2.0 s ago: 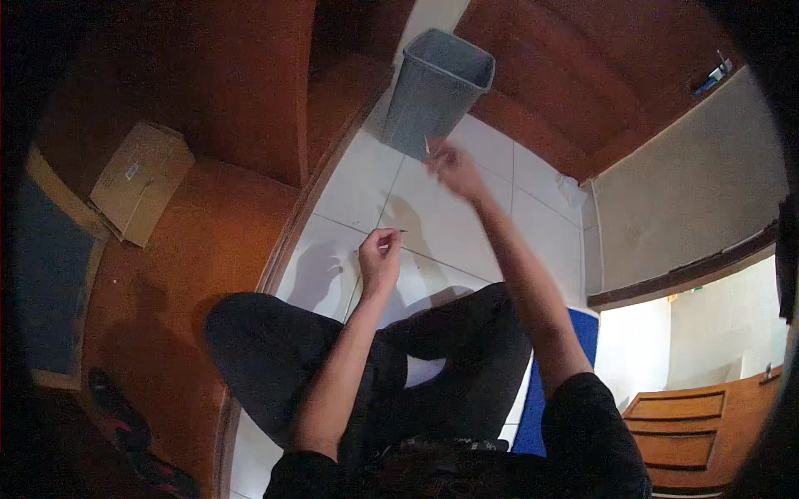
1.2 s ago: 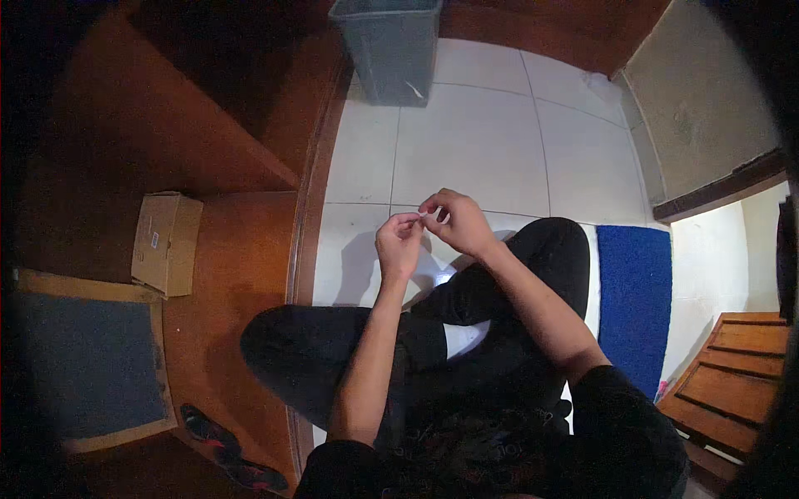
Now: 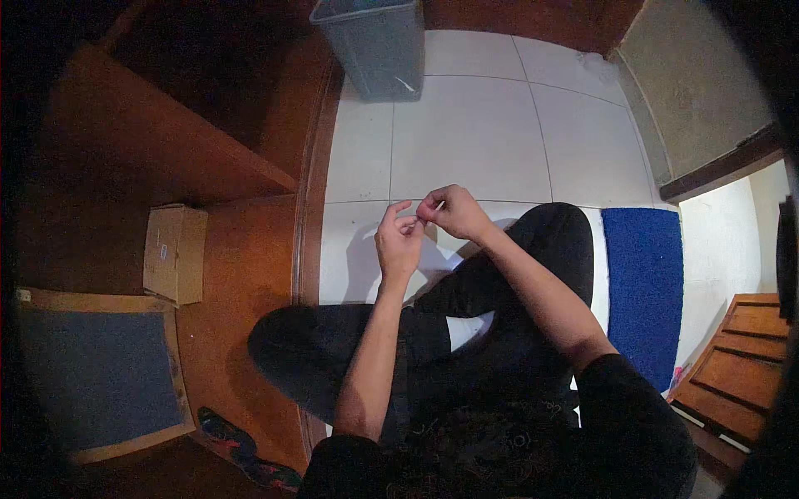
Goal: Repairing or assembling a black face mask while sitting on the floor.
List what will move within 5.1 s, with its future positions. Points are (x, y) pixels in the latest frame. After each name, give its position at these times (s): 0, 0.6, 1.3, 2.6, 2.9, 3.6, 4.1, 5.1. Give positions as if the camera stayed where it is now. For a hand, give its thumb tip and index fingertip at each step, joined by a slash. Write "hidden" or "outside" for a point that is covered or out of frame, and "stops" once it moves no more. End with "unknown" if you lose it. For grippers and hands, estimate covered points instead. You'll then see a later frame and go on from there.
thin dark wire strip: (417, 221) (414, 209) (416, 208) (419, 213) (408, 202) (404, 193) (415, 203) (412, 211)
left hand: (420, 222)/(409, 203) (416, 216)/(410, 205) (407, 207)/(407, 208) (413, 213)/(418, 218) (404, 204)/(410, 207) (402, 199)/(409, 203) (411, 202)/(417, 208) (405, 209)/(407, 214)
right hand: (423, 214)/(423, 213) (421, 209)/(421, 206) (427, 206)/(428, 205) (427, 215)/(427, 214) (420, 201)/(416, 201) (412, 58)/(414, 61) (418, 209)/(417, 208) (419, 214)/(420, 213)

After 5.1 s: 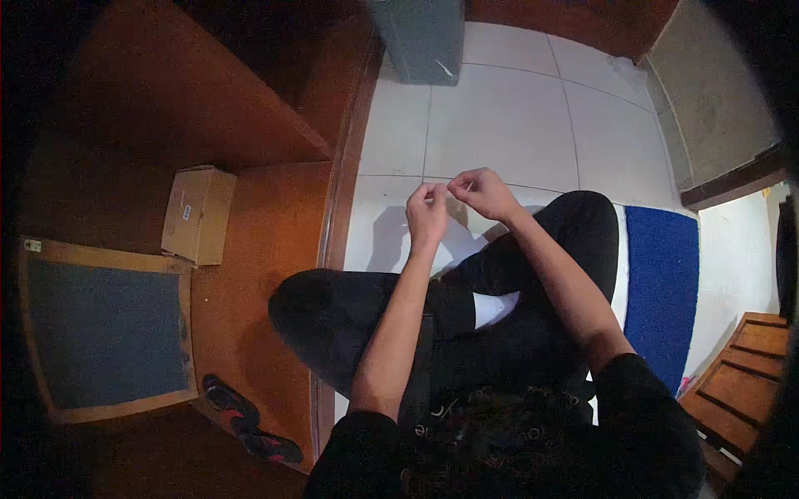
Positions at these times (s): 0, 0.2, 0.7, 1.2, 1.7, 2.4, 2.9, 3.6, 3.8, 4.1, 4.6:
left hand: (439, 185)/(440, 191) (435, 186)/(437, 190) (443, 190)/(445, 190) (439, 192)/(444, 193) (445, 187)/(443, 188) (454, 188)/(457, 189) (445, 186)/(449, 186) (446, 184)/(450, 185) (443, 183)/(447, 185) stops
right hand: (453, 190)/(453, 190) (453, 188)/(455, 188) (459, 187)/(461, 190) (461, 191)/(468, 190) (467, 210)/(471, 207) (457, 195)/(461, 200) (452, 203)/(457, 194) (456, 191)/(459, 188) stops

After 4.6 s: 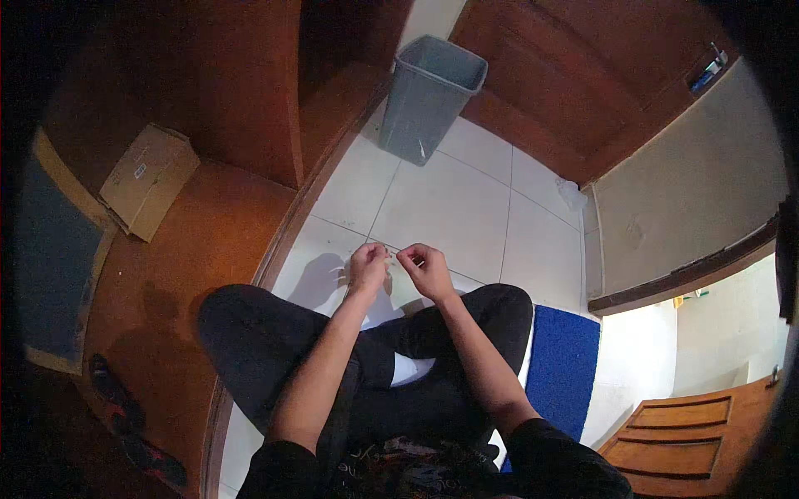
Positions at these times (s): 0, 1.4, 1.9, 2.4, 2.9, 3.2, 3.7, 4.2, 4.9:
left hand: (384, 245)/(385, 248) (379, 245)/(379, 246) (378, 249)/(381, 254) (375, 242)/(379, 253) (369, 241)/(372, 254) (372, 242)/(375, 255) (373, 243)/(377, 256) (380, 242)/(381, 258) (376, 245)/(372, 259)
right hand: (400, 256)/(404, 257) (441, 170)/(439, 173) (387, 251)/(385, 245) (384, 248)/(384, 247) (382, 249)/(383, 248) (382, 251)/(384, 251) (383, 253)/(384, 252) (387, 253)/(389, 251) (388, 250)/(393, 249)

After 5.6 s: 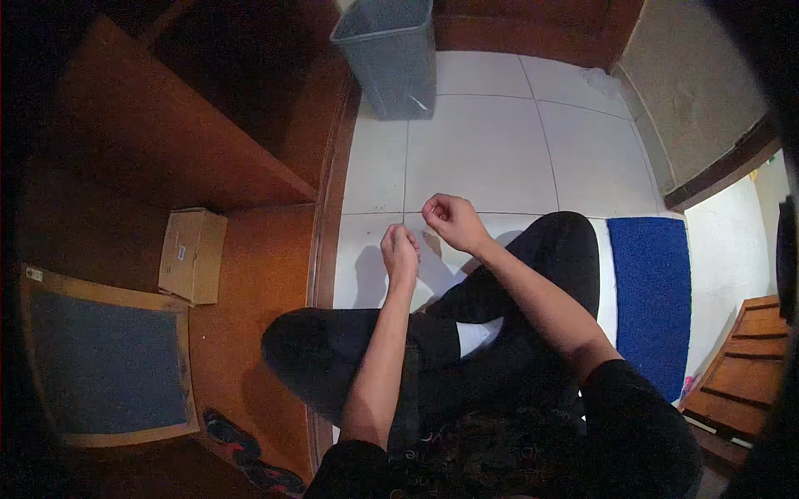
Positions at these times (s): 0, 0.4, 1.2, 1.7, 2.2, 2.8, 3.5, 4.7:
left hand: (403, 225)/(412, 235) (396, 227)/(402, 239) (385, 224)/(394, 235) (420, 222)/(427, 237) (410, 223)/(419, 235) (408, 222)/(413, 227) (408, 220)/(415, 219) (408, 226)/(407, 226)
right hand: (428, 214)/(430, 215) (436, 203)/(436, 207) (386, 83)/(385, 84) (421, 214)/(419, 213) (418, 224)/(415, 225) (419, 224)/(419, 223) (421, 222)/(421, 220) (429, 222)/(430, 221)

